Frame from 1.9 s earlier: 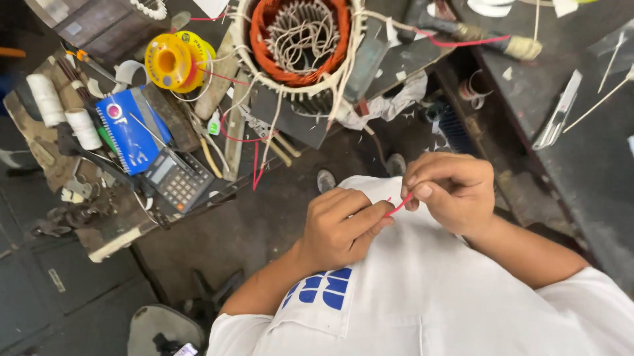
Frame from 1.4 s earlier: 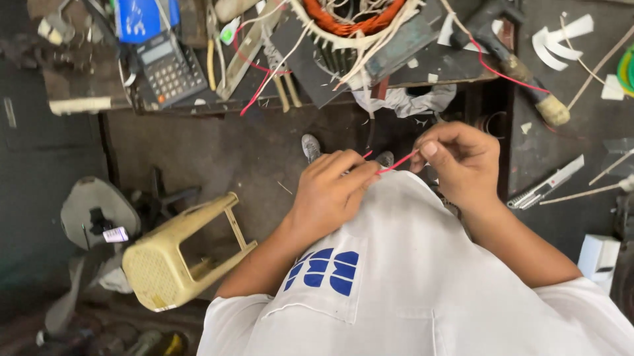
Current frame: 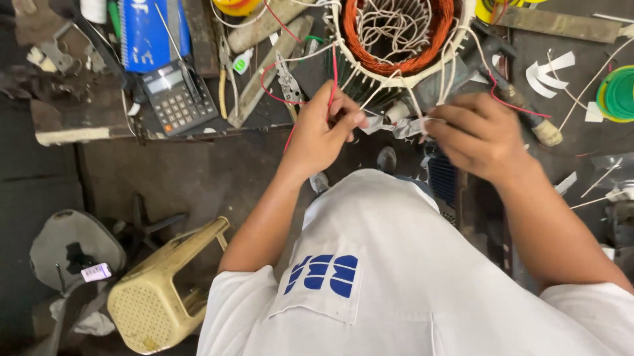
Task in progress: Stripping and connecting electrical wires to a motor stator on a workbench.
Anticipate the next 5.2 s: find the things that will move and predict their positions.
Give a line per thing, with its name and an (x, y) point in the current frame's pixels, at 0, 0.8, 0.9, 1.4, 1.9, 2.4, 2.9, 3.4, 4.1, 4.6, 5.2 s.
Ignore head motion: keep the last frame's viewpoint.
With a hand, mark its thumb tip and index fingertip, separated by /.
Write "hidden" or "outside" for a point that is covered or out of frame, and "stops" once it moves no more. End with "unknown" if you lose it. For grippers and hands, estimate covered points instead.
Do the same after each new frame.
short red wire: (334, 84) (332, 127) (325, 135) (353, 168) (345, 157) (336, 159) (335, 163) (317, 154) (326, 177) (323, 163) (327, 160)
white-sleeved stator lead wire: (416, 107) (380, 124) (380, 124) (373, 134) (369, 126) (370, 129) (365, 130) (365, 131) (353, 128) stops
left hand: (359, 115)/(336, 117) (358, 150)/(335, 154) (345, 156)/(330, 162) (343, 178)/(356, 178) (337, 169)/(340, 156) (326, 166)/(331, 160) (330, 165)/(338, 163) (315, 157)/(320, 156) (331, 182)/(323, 168) (316, 166)/(322, 162) (328, 165)/(329, 161)
right hand: (433, 129)/(429, 128) (450, 134)/(440, 122) (456, 160)/(452, 155) (370, 157)/(365, 141) (359, 145)/(357, 141) (356, 146)/(354, 144) (358, 155)/(351, 142) (360, 146)/(354, 139) (352, 137)/(353, 131) stops

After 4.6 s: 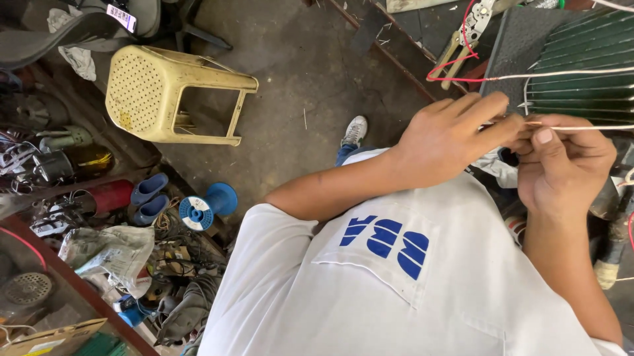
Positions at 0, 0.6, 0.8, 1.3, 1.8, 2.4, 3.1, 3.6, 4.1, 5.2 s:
short red wire: (507, 124) (522, 125) (524, 128) (520, 134) (529, 133) (532, 135) (516, 156) (541, 139) (527, 160) (528, 166)
white-sleeved stator lead wire: (584, 128) (596, 122) (596, 123) (596, 126) (615, 124) (607, 130) hidden hidden hidden hidden
left hand: (493, 119)/(509, 122) (521, 131)/(519, 127) (518, 129)/(513, 134) (512, 137)/(510, 134) (520, 128)/(517, 131) (520, 136)/(515, 135) (527, 145)/(524, 142) (544, 140)/(523, 144) (544, 136)/(530, 147) (544, 137)/(532, 146)
right hand: (541, 130)/(539, 121) (540, 128)/(540, 124) (538, 131)/(535, 126) (529, 139)/(536, 126) (578, 204)/(586, 181) (548, 136)/(547, 134) (554, 147)/(553, 144) (549, 136)/(547, 143) (561, 144)/(563, 130) (565, 144)/(562, 129)

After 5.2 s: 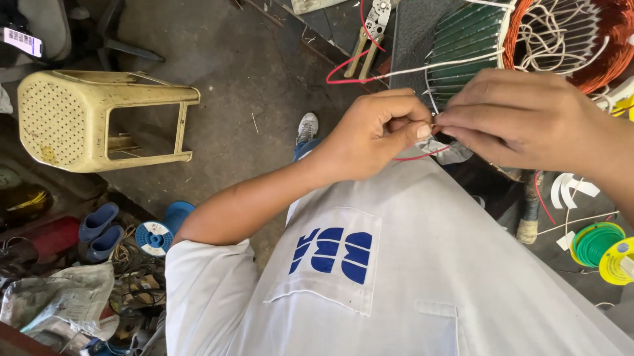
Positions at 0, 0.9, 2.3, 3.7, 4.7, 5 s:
short red wire: (421, 156) (439, 127) hidden (433, 158) stops
left hand: (429, 127)/(422, 137) (430, 128)/(423, 132) (432, 135)/(428, 141) (429, 156)/(419, 165) (433, 153)/(421, 153) (457, 130)/(444, 135)
right hand: (445, 132)/(441, 119) (446, 130)/(449, 120) (451, 138)/(453, 145) (454, 159)/(444, 149) (451, 158)/(448, 153) (457, 156)/(452, 155)

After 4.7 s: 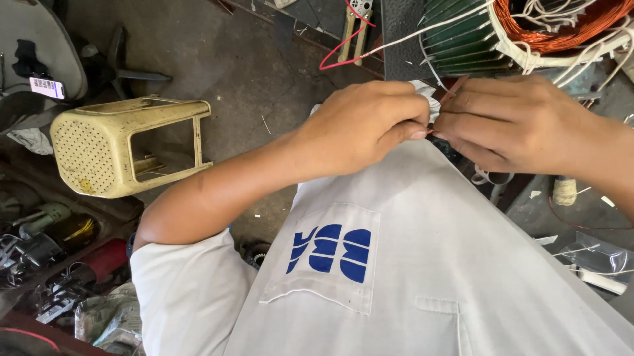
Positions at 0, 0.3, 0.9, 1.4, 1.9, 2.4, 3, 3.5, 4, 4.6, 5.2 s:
short red wire: (429, 132) (425, 131) (424, 131) (405, 124) (403, 157) (309, 90) (274, 124) (273, 135) (268, 117) (267, 140) (263, 157)
white-sleeved stator lead wire: hidden hidden hidden (472, 108) (486, 127) (469, 100) (462, 97) (435, 89) (451, 96) (459, 104) (431, 119)
left hand: (424, 128)/(411, 131) (441, 100)/(429, 108) (404, 129)/(413, 130) (404, 125)/(412, 131) (447, 144)/(440, 151) (405, 121)/(405, 122) (403, 117)/(394, 129) (388, 111)/(387, 110) (393, 119)/(395, 128) (405, 135)/(408, 142) (411, 134)/(411, 134)
right hand: (442, 131)/(439, 126) (449, 127)/(445, 127) (419, 119)/(417, 106) (438, 149)/(431, 142) (453, 165)/(457, 173) (460, 170)/(448, 161) (419, 124)/(420, 135) (412, 80)/(407, 82) (418, 141)/(423, 149) (408, 109)/(411, 104) (445, 116)/(428, 104)

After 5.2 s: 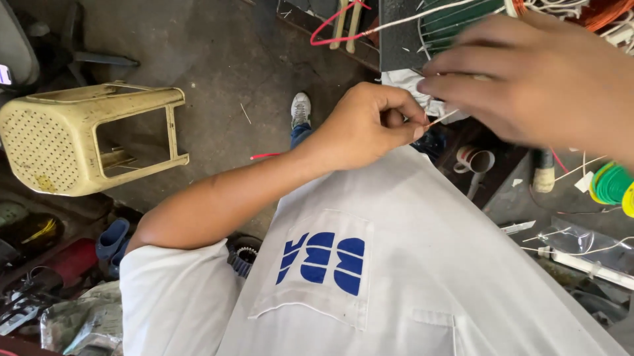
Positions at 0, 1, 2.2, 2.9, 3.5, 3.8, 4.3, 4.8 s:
short red wire: (267, 155) (252, 146) (273, 150) (265, 164) (269, 130) (269, 148) (253, 146) (281, 115)
white-sleeved stator lead wire: (446, 116) (479, 95) hidden (438, 96) (477, 83) (460, 99) (427, 114) hidden
left hand: (424, 131)/(424, 130) (422, 125)/(417, 135) (401, 102)/(387, 114) (411, 106)/(403, 119) (414, 114)/(411, 120) (411, 115)/(396, 126) (413, 116)/(403, 126) (419, 97)/(419, 105)
right hand: (461, 113)/(445, 100) (432, 114)/(428, 114) (428, 72)/(453, 99) (436, 106)/(447, 106) (442, 141)/(444, 116) (426, 122)/(428, 119) (426, 115)/(428, 117) (436, 105)/(441, 98)

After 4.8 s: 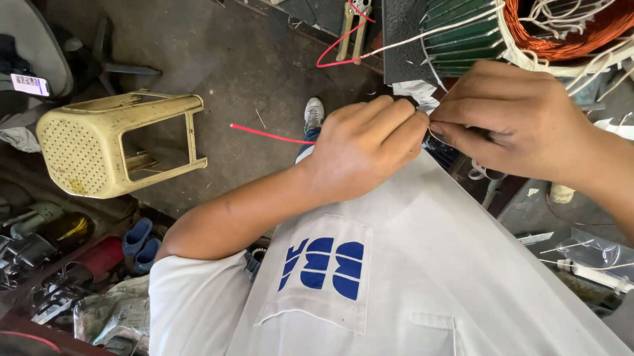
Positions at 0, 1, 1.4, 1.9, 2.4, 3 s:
short red wire: (279, 137) (279, 173) (283, 173) (279, 179) (270, 181) (272, 187)
white-sleeved stator lead wire: hidden hidden (438, 130) (453, 128) (430, 138) (434, 136)
left hand: (412, 119)/(413, 128) (413, 133)/(411, 137) (415, 132)/(410, 136) (417, 134)/(414, 138) (417, 138)/(408, 148) (411, 138)/(409, 145)
right hand: (430, 126)/(436, 119) (431, 113)/(448, 128) (437, 111)/(437, 120) (436, 182)/(445, 155) (429, 126)/(463, 149) (431, 115)/(431, 130)

